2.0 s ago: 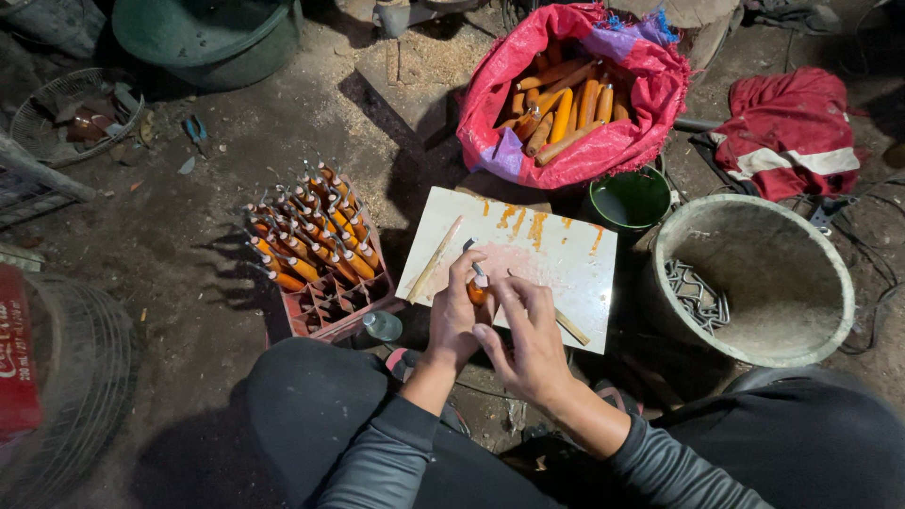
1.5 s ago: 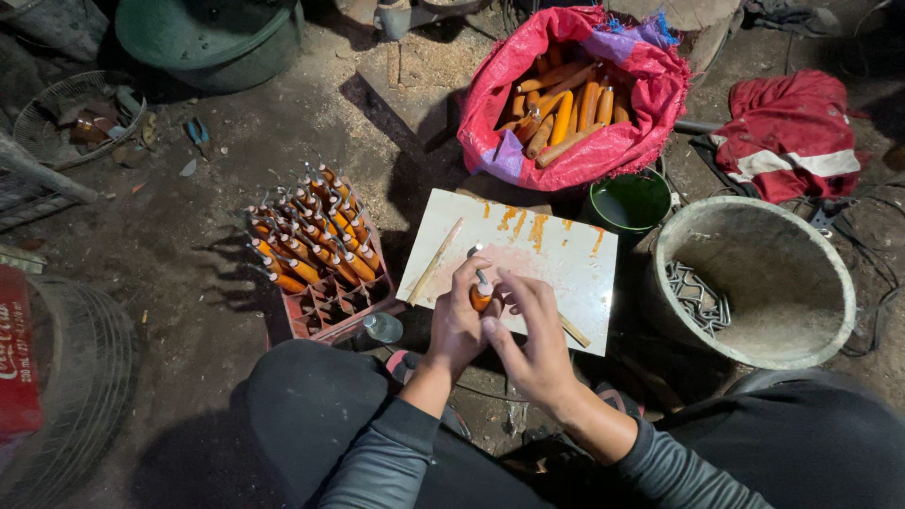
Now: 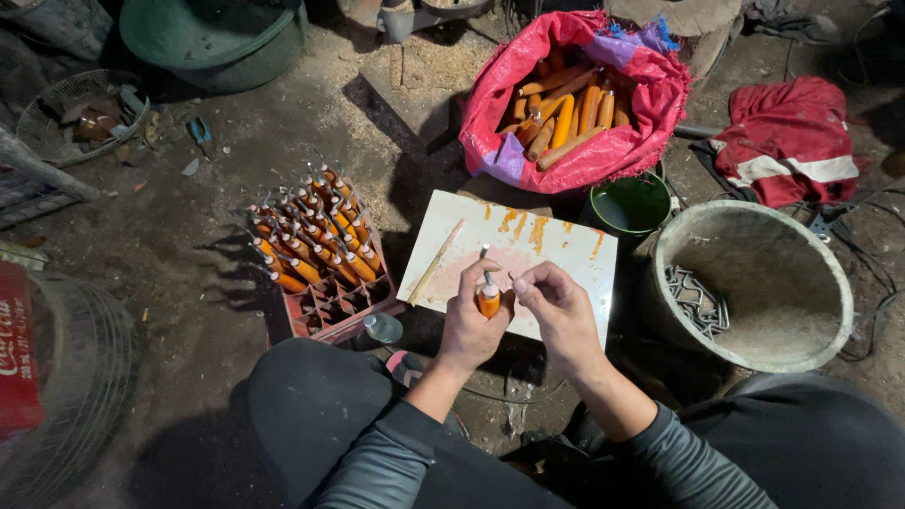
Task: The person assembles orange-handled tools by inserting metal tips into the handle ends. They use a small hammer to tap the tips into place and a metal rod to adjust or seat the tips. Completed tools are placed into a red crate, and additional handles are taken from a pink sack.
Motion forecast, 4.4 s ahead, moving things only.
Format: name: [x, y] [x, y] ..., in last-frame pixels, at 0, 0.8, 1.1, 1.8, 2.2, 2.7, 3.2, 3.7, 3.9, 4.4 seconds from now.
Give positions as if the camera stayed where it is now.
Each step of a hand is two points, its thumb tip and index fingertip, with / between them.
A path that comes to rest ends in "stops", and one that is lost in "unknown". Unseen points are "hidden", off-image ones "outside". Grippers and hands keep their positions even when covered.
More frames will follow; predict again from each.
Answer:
orange-handled tool with metal tip: [488, 298] [486, 296] [491, 298] [495, 295] [498, 283] [508, 284] [511, 275] [503, 283] [501, 289] [489, 297]
right hand: [522, 288]/[521, 290] [497, 314]/[506, 273] [502, 309]/[499, 275] [512, 302]/[500, 277] [526, 293]/[513, 271] [531, 287]/[537, 246] [522, 282]/[531, 255] [505, 291]/[512, 272] [506, 296]/[509, 281] [525, 290]/[512, 276]

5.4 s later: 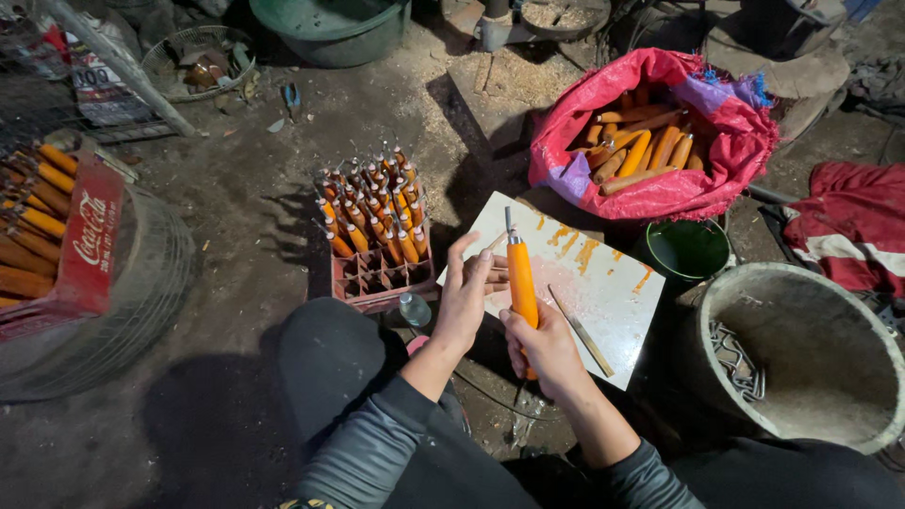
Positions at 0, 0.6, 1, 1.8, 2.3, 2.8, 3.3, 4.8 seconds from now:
orange-handled tool with metal tip: [523, 294] [532, 309] [536, 321] [340, 204] [375, 241] [393, 252] stops
flat wooden spatula stick: [580, 329] hidden hidden [562, 305] [561, 305] [566, 305] [570, 311] [597, 311]
left hand: [485, 255]/[482, 237] [534, 288]/[538, 266] [547, 308]/[548, 280] [338, 199]/[329, 184] [372, 238]/[366, 230] [387, 249]/[378, 242] [363, 290]/[357, 282] [556, 241]/[551, 224]
right hand: [504, 314]/[514, 322] [551, 292]/[554, 273] [556, 292]/[553, 286] [570, 305]/[565, 332] [555, 319]/[554, 342] [548, 326]/[548, 339] [588, 324]/[598, 330] [620, 145]/[619, 141]

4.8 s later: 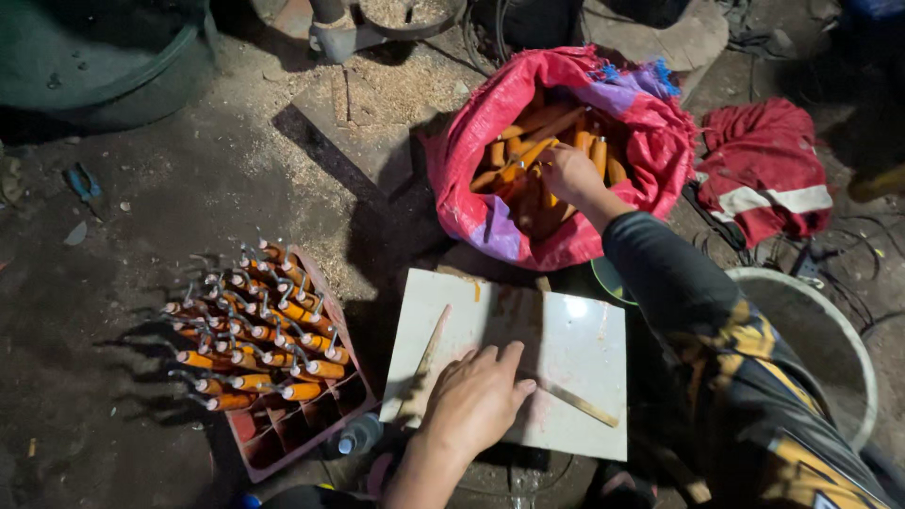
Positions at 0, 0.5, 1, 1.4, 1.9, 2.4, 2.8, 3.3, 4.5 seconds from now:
orange handle with metal collar: hidden hidden [559, 175] [620, 336] [595, 446] [586, 459] [562, 461] [525, 456] [478, 424]
left hand: [532, 385]/[514, 349] [524, 371]/[510, 341] [536, 313]/[510, 277] [596, 337]/[609, 352] [590, 384]/[615, 408] [619, 437]/[597, 444] [595, 435]/[578, 443] [498, 387]/[536, 406] [497, 384]/[494, 379]
right hand: [544, 168]/[540, 161] [507, 180]/[522, 170] [631, 128]/[621, 128] [669, 296]/[629, 297] [702, 327]/[702, 306] [711, 362]/[722, 362] [701, 365]/[696, 360] [694, 373]/[688, 370] [562, 395]/[564, 394]

